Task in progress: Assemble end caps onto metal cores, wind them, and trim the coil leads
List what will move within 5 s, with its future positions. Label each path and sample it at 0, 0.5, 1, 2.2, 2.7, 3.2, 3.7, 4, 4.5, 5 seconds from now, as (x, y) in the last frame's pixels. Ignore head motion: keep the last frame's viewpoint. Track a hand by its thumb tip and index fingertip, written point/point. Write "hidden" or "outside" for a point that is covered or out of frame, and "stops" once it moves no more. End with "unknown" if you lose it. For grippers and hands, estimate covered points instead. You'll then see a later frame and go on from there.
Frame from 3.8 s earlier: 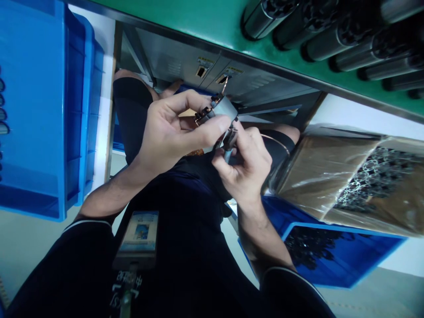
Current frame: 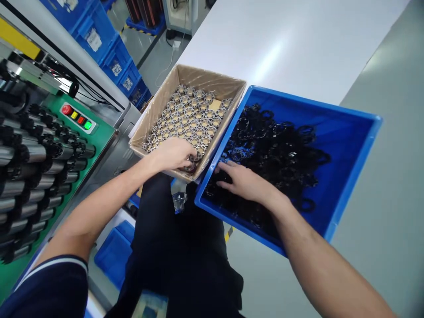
cylindrical metal core: hidden (182, 148) (194, 140) (199, 146) (195, 151) (195, 152) (186, 138) (193, 136) (194, 147) (197, 150)
cylindrical metal core: hidden (186, 134) hidden (197, 160) hidden hidden hidden (188, 154) (191, 159) (193, 151)
bunch of black plastic end caps: hidden (238, 159) (236, 152) (217, 154) (241, 151) (218, 154) (219, 147) (226, 146) (214, 153) (215, 154)
left hand: (187, 161)/(191, 159) (186, 128)/(189, 133) (213, 146)/(209, 146) (196, 133)/(212, 133) (189, 138)/(202, 152) (216, 152)/(207, 152) (196, 135)/(206, 131) (188, 125)/(206, 126) (186, 132)/(204, 139) (199, 137)/(210, 140)
right hand: (219, 178)/(216, 172) (230, 162)/(229, 153) (215, 143)/(220, 140) (200, 144)/(209, 145) (226, 127)/(226, 125) (212, 140)/(203, 136) (206, 147)/(215, 138) (220, 138)/(226, 129) (205, 149)/(205, 142) (205, 148)/(206, 145)

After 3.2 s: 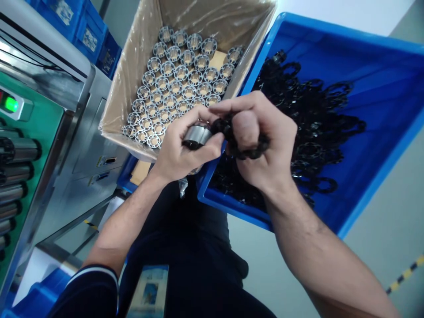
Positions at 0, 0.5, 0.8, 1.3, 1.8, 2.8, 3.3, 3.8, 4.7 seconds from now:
cylindrical metal core: (197, 137) (184, 115) (195, 111) (200, 130) (203, 135) (195, 72) stops
cylindrical metal core: hidden hidden (182, 136) (185, 144) (189, 131) (194, 110) (193, 118) (196, 126) (193, 117)
bunch of black plastic end caps: (242, 139) (239, 126) (254, 122) (229, 136) (231, 137) (243, 134) (239, 149) (235, 146) (218, 126)
left hand: (234, 134)/(213, 133) (201, 107)/(214, 98) (184, 88)/(211, 90) (181, 103)/(210, 114) (204, 110)/(218, 115) (177, 67)/(210, 112) (178, 105)/(216, 115) (195, 101)/(223, 116) (186, 94)/(208, 117)
right hand: (232, 114)/(210, 108) (217, 127)/(230, 110) (244, 109)/(256, 89) (213, 130)/(214, 119) (213, 129)/(216, 123) (205, 141)/(232, 98) (196, 143)/(211, 114) (196, 143)/(208, 119) (208, 137)/(228, 119)

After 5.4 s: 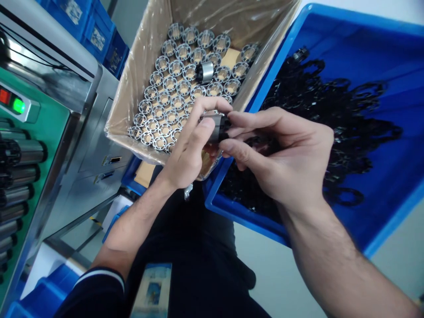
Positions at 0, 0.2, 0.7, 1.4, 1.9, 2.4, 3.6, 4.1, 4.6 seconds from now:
cylindrical metal core: (213, 127) (212, 131) (195, 54) stops
cylindrical metal core: hidden hidden hidden (203, 96) (212, 130) (210, 130) (212, 131) (209, 125) (210, 136)
cylindrical metal core: hidden hidden hidden (207, 126) (205, 139) (204, 153) hidden hidden hidden
bunch of black plastic end caps: hidden hidden hidden (271, 123) (253, 133) (249, 139) (246, 138) (270, 128) (249, 137)
left hand: (202, 122)/(229, 111) (233, 132)/(236, 116) (190, 130)/(194, 123) (207, 116)/(214, 105) (244, 129)/(242, 112) (201, 110)/(234, 107) (210, 122)/(231, 102) (193, 97)/(222, 111) (205, 101)/(229, 119)
right hand: (211, 144)/(226, 126) (213, 142)/(225, 127) (235, 141)/(235, 126) (261, 130)/(255, 118) (230, 135)/(223, 111) (212, 149)/(221, 124) (205, 155)/(226, 131) (223, 145)/(241, 106) (210, 161)/(233, 116)

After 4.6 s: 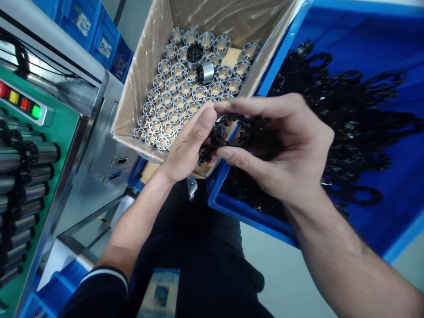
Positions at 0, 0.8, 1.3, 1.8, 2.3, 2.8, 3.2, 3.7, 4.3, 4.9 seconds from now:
cylindrical metal core: (211, 134) (215, 128) (203, 127) (185, 94) (164, 55) stops
cylindrical metal core: hidden hidden hidden hidden (215, 132) (213, 131) (215, 133) (200, 127) (217, 130) (218, 126)
bunch of black plastic end caps: (245, 133) (252, 131) (264, 129) (272, 124) (257, 134) (249, 140) (252, 143) (255, 122) (252, 131) (250, 125)
left hand: (203, 100)/(229, 117) (220, 101)/(232, 105) (230, 115)/(223, 107) unknown
right hand: (209, 158)/(228, 113) (215, 148)/(224, 119) (217, 142)/(230, 115) (256, 119)/(242, 109) (225, 124)/(229, 117) (222, 135)/(222, 134) (218, 135)/(218, 136) (235, 130)/(245, 95) (218, 138)/(228, 98) (232, 122)/(227, 109)

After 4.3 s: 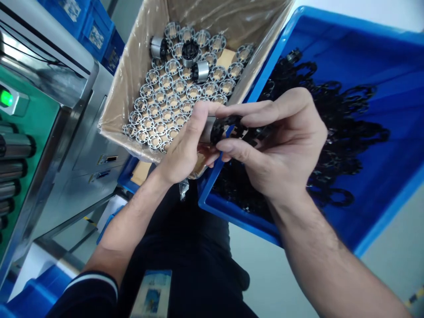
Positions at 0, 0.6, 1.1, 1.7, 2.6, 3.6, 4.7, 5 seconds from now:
cylindrical metal core: (209, 130) (210, 126) (214, 131) (210, 131) (184, 35) stops
cylindrical metal core: hidden hidden hidden hidden hidden (210, 114) (209, 132) (210, 133)
cylindrical metal core: hidden hidden hidden hidden hidden (197, 138) (201, 157) (200, 158)
bunch of black plastic end caps: hidden hidden hidden hidden hidden (268, 113) (249, 139) (248, 147)
left hand: (209, 102)/(232, 123) (213, 108)/(230, 100) (225, 113)/(234, 99) (239, 131)/(236, 110) (161, 143)/(168, 139) (204, 105)/(213, 115) (210, 103)/(237, 103) (207, 111)/(231, 113)
right hand: (210, 137)/(221, 97) (224, 122)/(219, 108) (227, 121)/(228, 127) (229, 123)/(216, 117) (227, 139)/(227, 126) (251, 111)/(248, 109) (222, 130)/(213, 122) (211, 135)/(206, 114)

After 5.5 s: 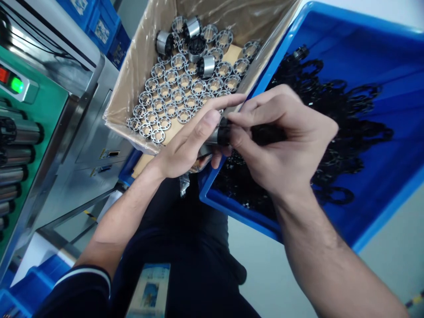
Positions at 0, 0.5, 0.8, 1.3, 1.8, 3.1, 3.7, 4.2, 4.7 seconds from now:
cylindrical metal core: (215, 132) (198, 116) (207, 109) (208, 113) (210, 117) hidden hidden hidden hidden
cylindrical metal core: (205, 151) (199, 140) (196, 133) (200, 137) (202, 138) hidden hidden (186, 147) (208, 143)
bunch of black plastic end caps: (258, 134) (272, 109) (268, 119) (229, 106) (221, 114) hidden hidden hidden hidden
bunch of black plastic end caps: hidden hidden hidden hidden hidden hidden hidden (276, 174) (277, 110)
left hand: (216, 104)/(245, 100) (194, 72)/(215, 109) (210, 72)/(225, 81) (199, 83)/(215, 104) (199, 91)/(224, 101) (200, 140)/(202, 119) (207, 138)/(205, 124) (199, 128)/(202, 117) (267, 160)/(239, 134)
right hand: (223, 122)/(222, 124) (244, 115)/(234, 87) (248, 103)/(251, 105) (219, 126)/(226, 83) (208, 138)/(235, 93) (249, 153)/(256, 149) (219, 180)/(216, 174) (255, 169)/(264, 162) (252, 121)/(265, 98)

